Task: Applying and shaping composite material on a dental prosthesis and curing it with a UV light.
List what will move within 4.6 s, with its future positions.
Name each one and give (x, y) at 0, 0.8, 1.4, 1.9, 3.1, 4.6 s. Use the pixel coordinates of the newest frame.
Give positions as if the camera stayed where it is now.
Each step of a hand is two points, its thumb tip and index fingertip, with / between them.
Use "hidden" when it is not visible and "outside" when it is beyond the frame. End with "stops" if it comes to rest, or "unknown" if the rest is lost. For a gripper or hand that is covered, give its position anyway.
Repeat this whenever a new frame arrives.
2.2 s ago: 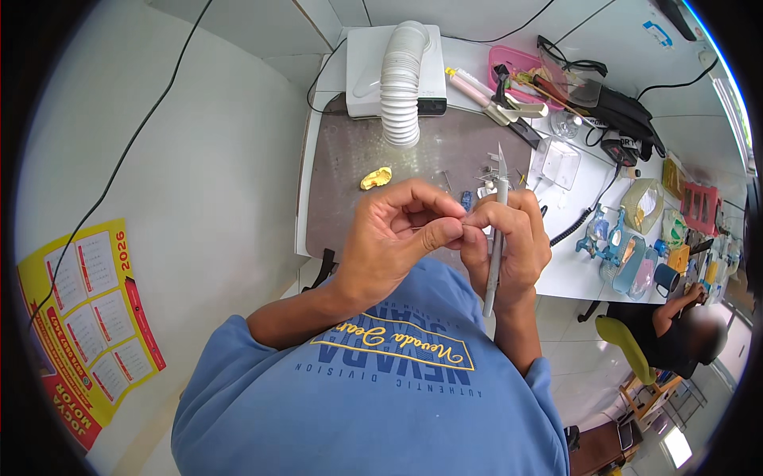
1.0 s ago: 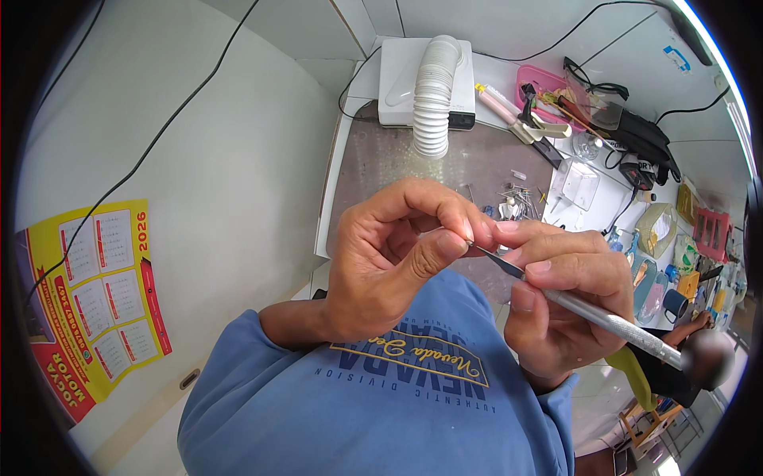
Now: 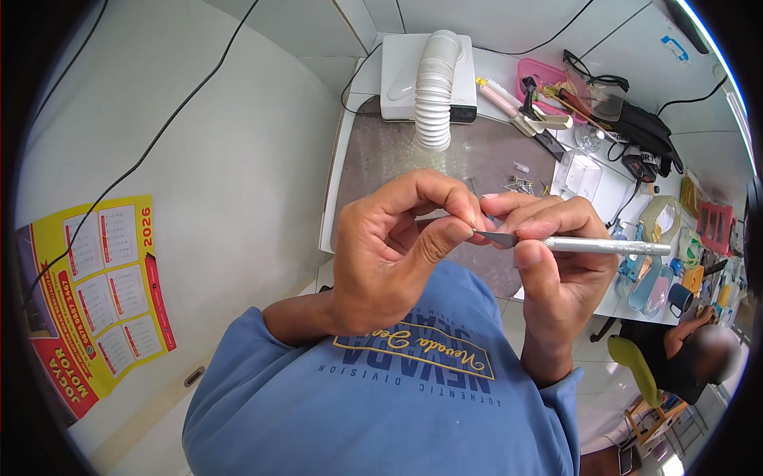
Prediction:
silver craft knife: (572, 245) (564, 263) (498, 315) (539, 364) (569, 390) (515, 374)
tiny metal dental abutment: (473, 230) (477, 237) (436, 220) (417, 239) (412, 266) (429, 282)
left hand: (468, 227)/(473, 214) (471, 234)/(471, 222) (426, 216)/(434, 219) (398, 223)/(410, 231) (394, 253)/(405, 247) (408, 278)/(426, 264)
right hand: (506, 244)/(521, 228) (523, 264)/(532, 241) (477, 262)/(482, 261) (494, 316)/(513, 309) (519, 328)/(554, 319) (451, 317)/(484, 319)

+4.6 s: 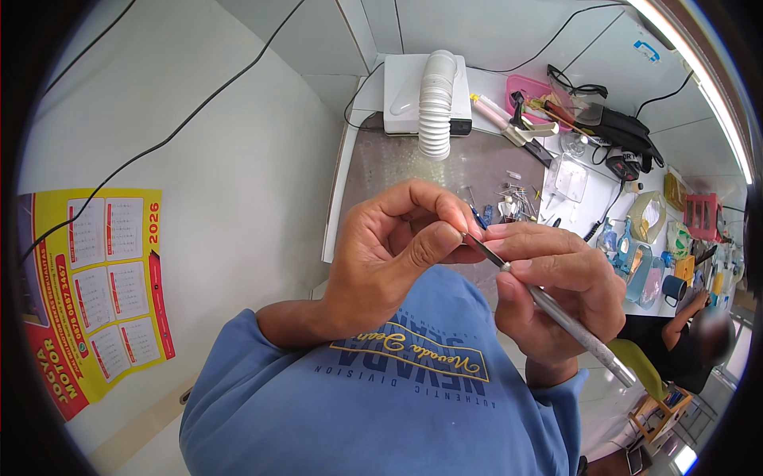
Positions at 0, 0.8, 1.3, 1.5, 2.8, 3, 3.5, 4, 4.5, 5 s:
silver craft knife: (551, 307) (535, 332) (569, 291) (586, 288) (579, 282) (577, 288) (589, 298) (590, 307) (591, 313) (569, 240)
tiny metal dental abutment: (465, 236) (467, 232) (466, 218) (445, 193) (475, 235) (478, 241) (485, 234) (486, 240) (479, 240) (476, 234)
left hand: (449, 230)/(459, 224) (465, 235)/(459, 227) (464, 203)/(469, 210) (446, 188)/(452, 194) (468, 234)/(480, 228) (469, 235)/(482, 229) (488, 223)/(489, 234) (484, 231)/(485, 229) (481, 239)/(482, 236) (478, 230)/(475, 223)
right hand: (485, 268)/(518, 258) (484, 273)/(512, 271) (527, 263)/(551, 251) (549, 263)/(564, 251) (510, 269)/(545, 249) (521, 281)/(547, 261) (530, 278)/(558, 265) (520, 270)/(546, 267) (521, 268)/(534, 272) (531, 242)/(539, 233)

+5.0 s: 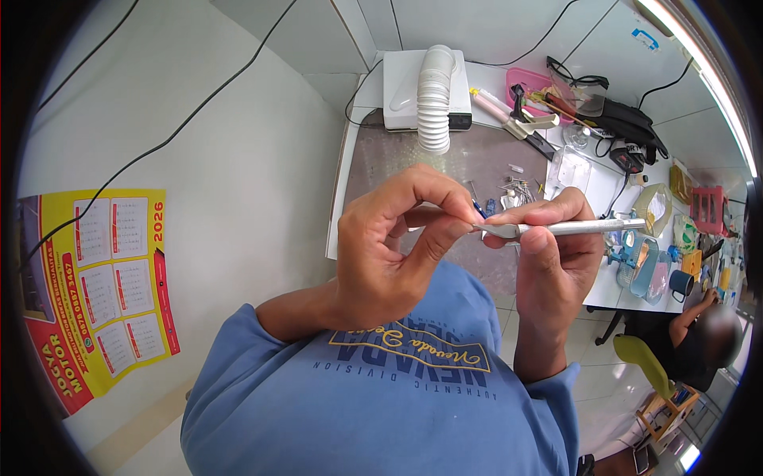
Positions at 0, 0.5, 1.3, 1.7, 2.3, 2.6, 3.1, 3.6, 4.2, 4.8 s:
silver craft knife: (560, 227) (558, 237) (477, 156) (470, 151) stops
tiny metal dental abutment: (475, 227) (473, 210) (426, 189) (447, 234) (446, 288) (444, 277) (442, 260) (439, 244) stops
left hand: (465, 219)/(463, 212) (459, 202)/(463, 202) (382, 172)/(388, 181) (426, 218)/(428, 223) (436, 278)/(434, 285) (412, 260)/(417, 274) (209, 473)/(242, 443) (269, 439)/(277, 429) (246, 426)/(262, 422) unknown
right hand: (520, 230)/(530, 221) (537, 244)/(539, 224) (471, 166)/(486, 158) (434, 230)/(433, 214) (440, 285)/(441, 277) (459, 234)/(457, 238) (449, 206)/(453, 205) (453, 250)/(457, 245) (401, 265)/(404, 260) (400, 215)/(401, 207)

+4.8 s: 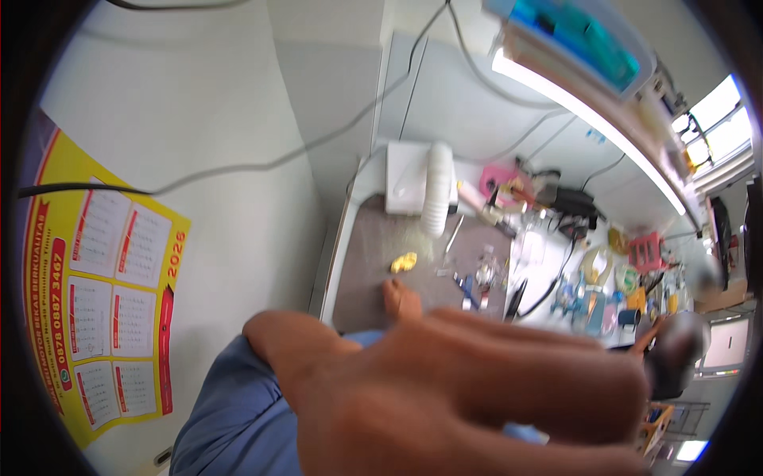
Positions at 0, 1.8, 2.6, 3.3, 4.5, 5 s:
tiny metal dental abutment: (424, 316) (424, 316) (422, 322) (462, 297) (470, 303) (469, 304)
pink gum piece with a hole: hidden (426, 313) (412, 296) (447, 297) (463, 302) (464, 305)
left hand: outside/(541, 427) (418, 311)/(418, 298) (410, 298)/(413, 289) (443, 300)/(439, 286) (458, 304)/(456, 294) (460, 316)/(459, 299)
right hand: (390, 292)/(391, 284) (435, 310)/(438, 304) (426, 322)/(429, 319) (460, 294)/(465, 289) (466, 303)/(476, 294) (461, 308)/(474, 294)

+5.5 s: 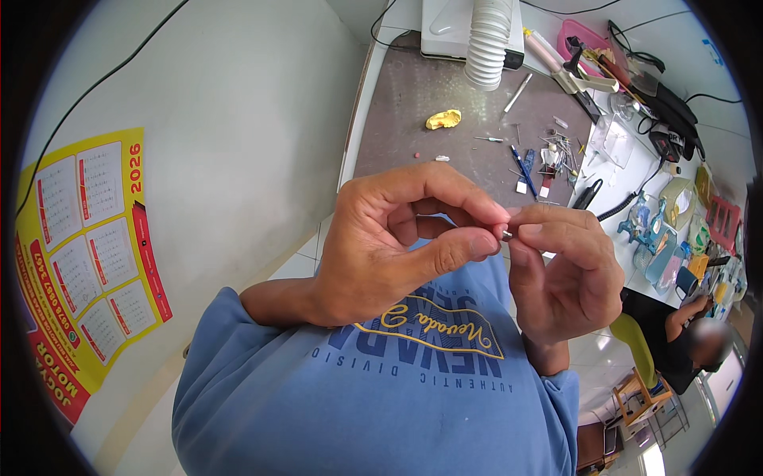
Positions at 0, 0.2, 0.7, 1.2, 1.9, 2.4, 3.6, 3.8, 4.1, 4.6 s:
pink gum piece with a hole: (498, 231) (499, 230) (510, 225) (518, 233) (515, 239) (503, 243) (496, 238) (500, 239) (500, 239) (499, 225)
left hand: (485, 241)/(490, 212) (485, 244)/(494, 216) (493, 240)/(503, 213) (502, 254)/(515, 220) (503, 262)/(505, 220) (493, 271)/(492, 225) (478, 244)/(496, 220) (484, 248)/(500, 224) (485, 249)/(497, 223) (484, 235)/(498, 209)
right hand: (505, 233)/(535, 217) (499, 232)/(523, 221) (514, 235)/(542, 218) (510, 229)/(527, 222) (504, 234)/(522, 221) (496, 233)/(509, 224) (498, 237)/(520, 229) (501, 238)/(522, 231) (502, 240)/(521, 232) (498, 235)/(524, 219)

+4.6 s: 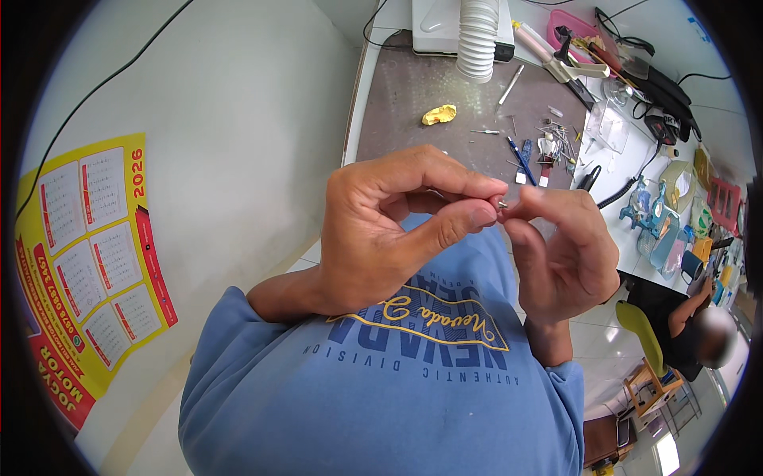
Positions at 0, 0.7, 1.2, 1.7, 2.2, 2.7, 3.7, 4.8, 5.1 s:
pink gum piece with a hole: (495, 203) (457, 170) (467, 150) (561, 45) hidden hidden hidden hidden hidden
left hand: (481, 214)/(493, 187) (449, 168)/(465, 158) (453, 138)/(462, 136) (544, 48)/(539, 31) unknown
right hand: (495, 215)/(519, 195) (506, 155)/(506, 157) (470, 162)/(473, 162) (572, 90)/(603, 54) unknown

